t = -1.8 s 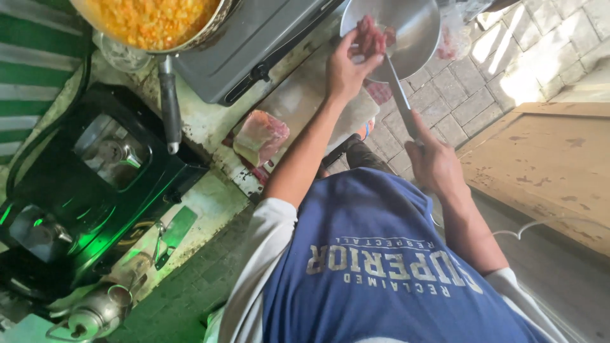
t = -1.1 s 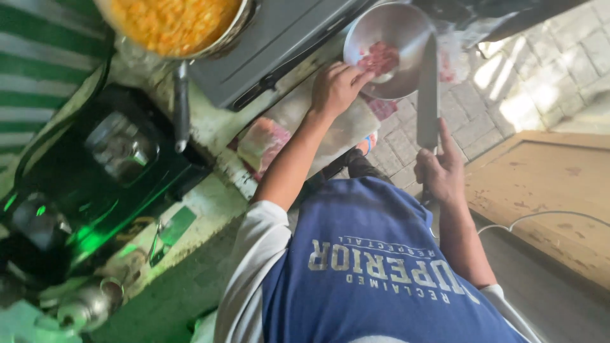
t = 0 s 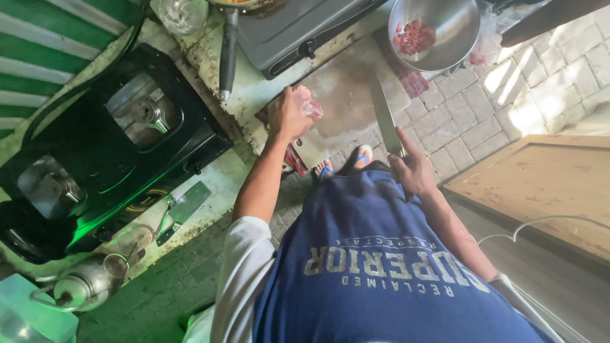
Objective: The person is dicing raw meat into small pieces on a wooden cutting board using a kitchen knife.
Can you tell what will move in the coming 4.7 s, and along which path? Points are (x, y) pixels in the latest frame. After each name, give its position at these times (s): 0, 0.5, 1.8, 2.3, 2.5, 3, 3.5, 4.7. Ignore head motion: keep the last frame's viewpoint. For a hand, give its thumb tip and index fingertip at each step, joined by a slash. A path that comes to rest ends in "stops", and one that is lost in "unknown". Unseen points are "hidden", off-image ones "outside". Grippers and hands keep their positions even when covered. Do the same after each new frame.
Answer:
long kitchen knife: (386, 122) (402, 101) (383, 122) (381, 120) (358, 92) (357, 93) (359, 99) (353, 98)
large chunk of raw meat: (305, 107) (336, 95) (360, 101) (362, 96) (362, 94) (360, 94) (363, 97) (353, 95)
left hand: (311, 120)/(293, 92) (338, 110)/(334, 88) (357, 107)/(354, 98) (360, 105)/(355, 96) (359, 103)/(355, 94) (356, 100)/(353, 93) (357, 99)/(356, 94) (351, 96)/(350, 94)
right hand: (391, 156)/(395, 128) (413, 136)/(412, 106) (400, 150)/(391, 128) (398, 149)/(388, 128) (380, 125)/(370, 105) (374, 122)/(364, 101) (377, 126)/(368, 106) (372, 127)/(359, 114)

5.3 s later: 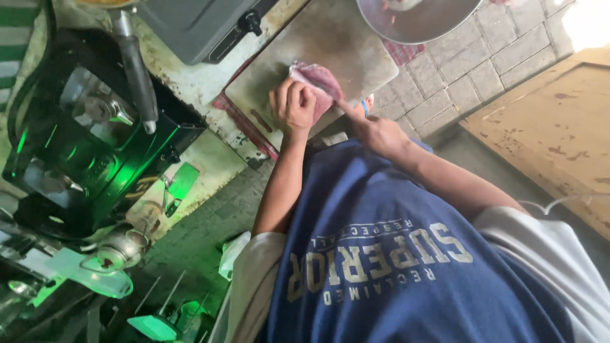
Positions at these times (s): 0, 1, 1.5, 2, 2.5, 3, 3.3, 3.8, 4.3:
long kitchen knife: (329, 96) (341, 90) (347, 112) (343, 113) (342, 110) (375, 107) (333, 103) stops
large chunk of raw meat: (312, 92) (315, 98) (311, 96) (306, 98) (304, 100) (306, 102) (305, 102) (299, 98) (297, 103)
flat slice of raw meat: (322, 76) (328, 79) (328, 79) (328, 79) (328, 79) (334, 80) (321, 76) stops
left hand: (305, 87)/(306, 86) (320, 104)/(294, 108) (311, 96)/(295, 84) (298, 89)/(286, 82) (289, 85)/(287, 87) (297, 88)/(281, 80) (290, 89)/(284, 76) (283, 99)/(277, 85) (286, 115)/(272, 101)
right hand: (359, 128)/(342, 101) (374, 117)/(358, 96) (378, 153)/(366, 127) (376, 152)/(359, 125) (366, 137)/(354, 112) (402, 147)/(394, 116) (361, 134)/(347, 109) (365, 129)/(345, 106) (366, 128)/(349, 103)

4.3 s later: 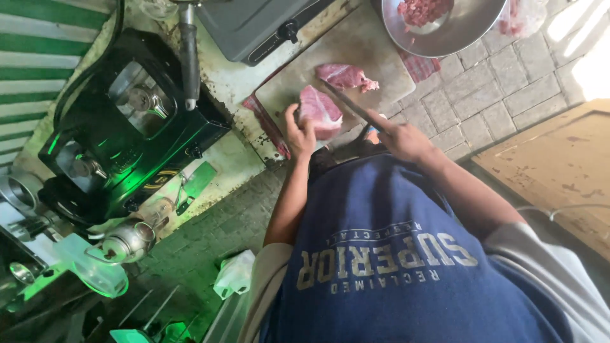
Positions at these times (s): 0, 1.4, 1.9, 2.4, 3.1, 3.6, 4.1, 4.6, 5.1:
long kitchen knife: (355, 107) (392, 109) (390, 114) (393, 100) (394, 99) (420, 78) (391, 93) (369, 102) (362, 98)
large chunk of raw meat: (319, 111) (276, 115) stops
flat slice of raw meat: (345, 76) (345, 76) (345, 76) (341, 79) (306, 92) (314, 88) (335, 85) (342, 80) (340, 77)
left hand: (309, 119)/(298, 104) (357, 233)/(364, 205) (356, 279)/(346, 249) (330, 75)/(311, 64) (306, 84)/(301, 79) (347, 100)/(349, 91) (348, 100)/(345, 81) (355, 94)/(355, 82) (351, 94)/(354, 78)
right hand: (382, 134)/(368, 110) (413, 141)/(408, 113) (419, 141)/(409, 114) (422, 137)/(415, 106) (408, 144)/(411, 116) (447, 119)/(442, 92) (414, 123)/(409, 90) (378, 135)/(378, 106) (367, 139)/(366, 114)

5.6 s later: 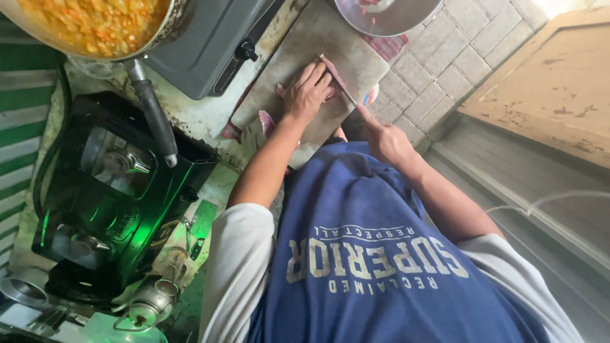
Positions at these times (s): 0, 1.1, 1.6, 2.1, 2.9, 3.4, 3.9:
long kitchen knife: (347, 94) (353, 106) (339, 92) (332, 77) (345, 101) (327, 78) (330, 83)
left hand: (328, 89)/(328, 76) (327, 95)/(326, 90) (327, 92)/(325, 87) (330, 92)/(328, 85) (326, 94)/(324, 88) stops
right hand: (367, 130)/(359, 105) (375, 149)/(369, 121) (359, 128)/(347, 98) (350, 113)/(338, 84) (366, 136)/(357, 112) (350, 112)/(335, 86) (358, 121)/(346, 95)

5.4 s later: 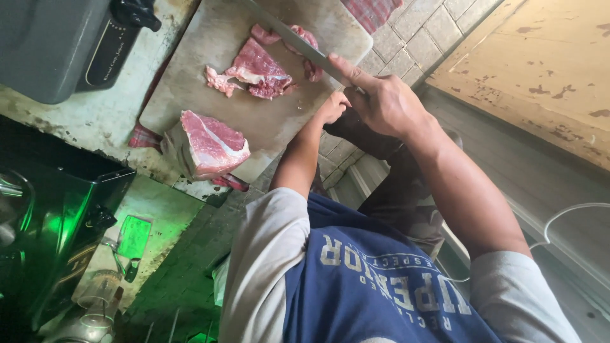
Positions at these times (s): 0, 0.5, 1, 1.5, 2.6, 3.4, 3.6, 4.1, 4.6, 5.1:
long kitchen knife: (307, 50) (307, 54) (321, 49) (362, 46) (283, 76) (300, 78) (296, 88) (305, 101) (300, 93) (309, 100)
flat slice of raw meat: (255, 70) (255, 70) (255, 70) (255, 70) (261, 65) (267, 76) (268, 79) (261, 73) (262, 74) (262, 80)
left hand: (344, 106)/(350, 109) (341, 118)/(341, 121) (452, 88)/(442, 80) (261, 50)/(256, 41) (270, 75)/(270, 64) (275, 86)/(268, 83) (276, 89)/(272, 86) (274, 77)/(271, 80) (274, 78)/(270, 82) (276, 91)/(272, 86)
right hand: (350, 91)/(336, 58) (356, 94)/(340, 59) (366, 92)/(347, 57) (390, 87)/(370, 45) (319, 131)/(298, 94) (322, 122)/(314, 80) (326, 134)/(314, 98) (339, 140)/(322, 108) (330, 133)/(308, 98) (332, 138)/(319, 100)

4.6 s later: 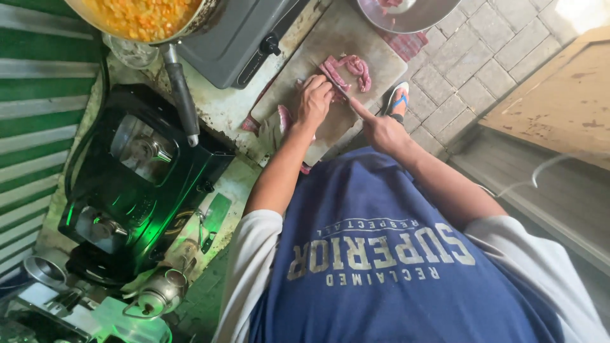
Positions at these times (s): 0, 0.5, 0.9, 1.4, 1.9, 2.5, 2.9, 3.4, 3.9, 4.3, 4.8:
long kitchen knife: (346, 95) (351, 98) (343, 102) (334, 87) (329, 89) (343, 104) (337, 113) (328, 96) (330, 105) (332, 102) (327, 108)
flat slice of raw meat: (324, 89) (323, 92) (320, 92) (316, 88) (316, 93) (316, 97) (311, 97) (310, 92) (310, 99) (312, 98) (304, 95)
left hand: (331, 91)/(329, 93) (332, 99)/(329, 94) (333, 102)/(328, 99) (329, 99)/(326, 100) (329, 98)/(327, 101) (325, 103)/(319, 100) (324, 103)/(322, 100) (323, 100)/(320, 100) (323, 105)/(320, 103) (316, 106)/(317, 103) (317, 102)/(316, 103)
right hand: (365, 124)/(351, 98) (366, 126)/(358, 99) (364, 135)/(355, 109) (351, 125)/(340, 99) (351, 123)/(338, 97) (363, 136)/(354, 108) (357, 141)/(346, 115) (350, 134)/(335, 105) (359, 133)/(346, 114) (359, 137)/(346, 115) (350, 139)/(337, 113)

